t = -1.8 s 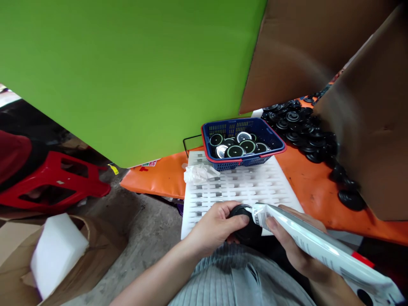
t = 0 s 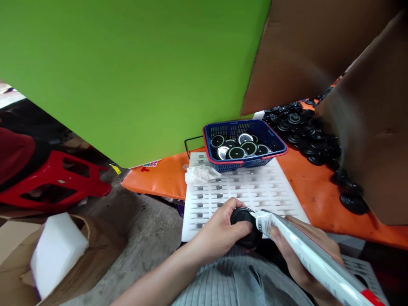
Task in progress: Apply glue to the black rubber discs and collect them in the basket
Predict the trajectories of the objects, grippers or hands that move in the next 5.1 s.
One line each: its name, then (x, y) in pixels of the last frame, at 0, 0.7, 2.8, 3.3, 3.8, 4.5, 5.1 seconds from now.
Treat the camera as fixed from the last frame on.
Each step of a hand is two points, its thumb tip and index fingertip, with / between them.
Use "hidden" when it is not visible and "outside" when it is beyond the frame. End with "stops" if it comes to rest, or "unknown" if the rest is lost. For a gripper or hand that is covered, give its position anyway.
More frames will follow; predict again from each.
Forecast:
white glue tube: (311, 255) (309, 256) (290, 245) (306, 182) (297, 181) stops
black rubber disc: (245, 227) (243, 226) (234, 204) (232, 198) (215, 196) (221, 202) (231, 208)
thin white ring: hidden hidden hidden hidden hidden (250, 212) (231, 207)
left hand: (253, 226)/(250, 216) (249, 226)/(250, 211) (240, 201)/(239, 193) (228, 189)/(234, 188) (207, 185)/(217, 183) (211, 188)/(224, 187) (231, 208)/(237, 194)
right hand: (276, 229)/(276, 236) (277, 228)/(277, 239) (269, 227)/(267, 232) (301, 180)/(303, 190) (297, 201)/(298, 204) (268, 213)/(261, 210) (248, 223)/(240, 210)

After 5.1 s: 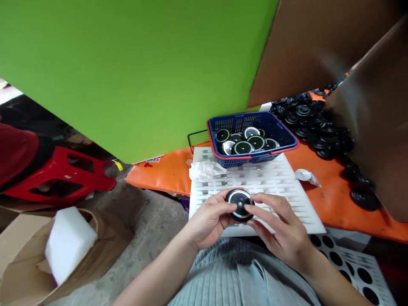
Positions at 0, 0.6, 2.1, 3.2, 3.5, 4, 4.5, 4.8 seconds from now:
white glue tube: (307, 177) (307, 177) (307, 177) (328, 215) (338, 233) (330, 246) (327, 253) (330, 253)
black rubber disc: (240, 205) (246, 209) (274, 140) stops
thin white ring: (240, 204) (246, 209) (274, 140) stops
left hand: (240, 205)/(245, 191) (252, 206)/(262, 206) (247, 204)/(243, 191) (262, 226)/(259, 214) (263, 232)/(266, 222) (265, 230)/(267, 222) (261, 235)/(268, 225) (263, 232)/(266, 224)
right hand: (257, 221)/(250, 208) (253, 203)/(247, 203) (309, 125)/(306, 134) unknown

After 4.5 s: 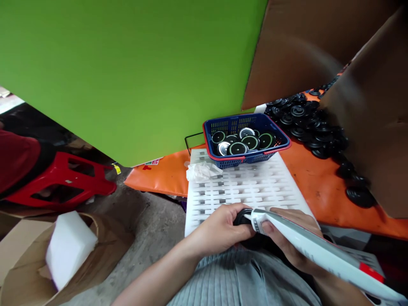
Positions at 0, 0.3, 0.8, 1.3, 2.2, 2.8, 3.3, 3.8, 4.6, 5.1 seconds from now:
white glue tube: (316, 248) (318, 248) (321, 253) (319, 255) (314, 256) (312, 256) (312, 257) (308, 256) (293, 258) (313, 177)
black rubber disc: (244, 222) (246, 224) (247, 225) (247, 226) (248, 225) (248, 223) (246, 220) (245, 219) (242, 214) (218, 197)
left hand: (254, 233)/(261, 223) (256, 231)/(259, 223) (257, 221)/(258, 218) (256, 226)/(248, 215) (254, 224)/(258, 213) (253, 224)/(256, 213) (252, 221)/(254, 210) (250, 221)/(252, 210) (251, 213)/(246, 202) (222, 192)/(221, 186)
right hand: (264, 227)/(271, 237) (268, 224)/(272, 234) (271, 223)/(272, 234) (276, 222)/(273, 232) (275, 224)/(277, 239) (279, 226)/(278, 238) (278, 227)/(278, 238) (277, 226)/(281, 239) (270, 231)/(271, 245) (304, 168)/(306, 182)

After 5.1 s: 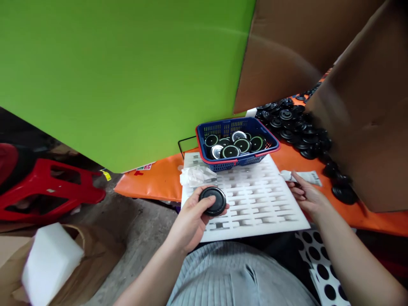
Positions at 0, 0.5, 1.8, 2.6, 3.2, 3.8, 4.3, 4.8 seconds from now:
white glue tube: (302, 178) (291, 177) (291, 177) (291, 177) (291, 177) (291, 177) (291, 177) (284, 182)
black rubber disc: (212, 201) (200, 198) (220, 208) (229, 213) (226, 138) stops
black rubber disc: hidden hidden hidden hidden hidden hidden (251, 207) (184, 196)
left hand: (216, 196)/(215, 190) (198, 194)/(201, 188) (215, 211)/(221, 194) (231, 220)/(232, 195) (207, 202)/(207, 191) (241, 205)/(241, 207) (251, 199)/(256, 197) (190, 193)/(195, 186)
right hand: (293, 170)/(296, 182) (237, 220)/(237, 224) (233, 222)/(222, 208) (229, 204)/(224, 206) (245, 117)/(244, 118) (272, 131)/(274, 127) (280, 209)/(277, 197) unknown

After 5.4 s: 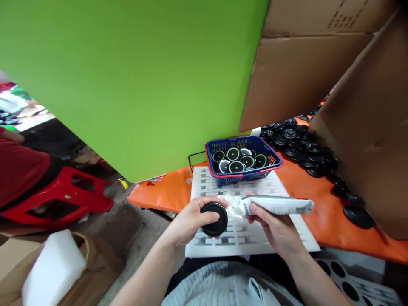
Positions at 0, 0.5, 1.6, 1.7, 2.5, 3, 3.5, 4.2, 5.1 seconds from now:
white glue tube: (277, 206) (271, 205) (309, 205) (304, 204) (248, 192) (261, 202) (250, 202) (291, 195) (302, 239)
black rubber disc: (214, 218) (218, 222) (204, 208) (207, 203) (199, 227) (187, 226) hidden hidden (237, 239)
crumpled white tissue: (234, 208) (236, 218) (220, 199) (221, 196) (217, 210) (217, 212) (221, 217) (205, 180) (206, 181)
left hand: (221, 219)/(226, 207) (228, 215)/(231, 207) (216, 205)/(218, 198) (217, 200)/(217, 193) (210, 224)/(214, 211) (195, 224)/(202, 216) (217, 210)/(220, 213) (198, 183)/(201, 185) (248, 236)/(246, 226)
right hand: (253, 206)/(250, 195) (249, 206)/(248, 194) (282, 200)/(279, 192) (281, 200)/(277, 191) (238, 188)/(231, 190) (240, 206)/(239, 198) (234, 205)/(233, 200) (268, 190)/(267, 188) (256, 231)/(252, 216)

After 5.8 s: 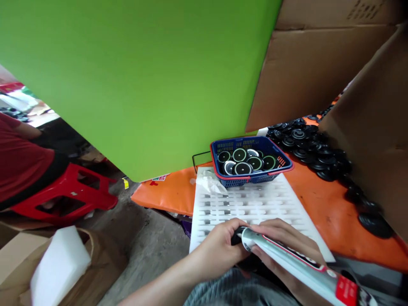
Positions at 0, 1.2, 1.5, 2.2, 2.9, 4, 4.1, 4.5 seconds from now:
white glue tube: (300, 269) (333, 281) (333, 282) (331, 287) (328, 288) (321, 292) (319, 291) (316, 292)
black rubber disc: (238, 237) (253, 251) (252, 250) (252, 249) (252, 249) (250, 246) stops
left hand: (261, 251)/(259, 237) (260, 245)/(261, 237) (260, 248)/(257, 238) (261, 249)/(251, 236) (259, 247)/(257, 236) (257, 245)/(255, 234) (257, 244)/(257, 231) (253, 247)/(251, 233)
right hand: (258, 246)/(253, 231) (273, 242)/(274, 253) (274, 241)/(282, 261) (278, 246)/(282, 263) (281, 248)/(287, 267) (282, 254)/(285, 267) (281, 254)/(285, 267) (280, 256)/(284, 272)

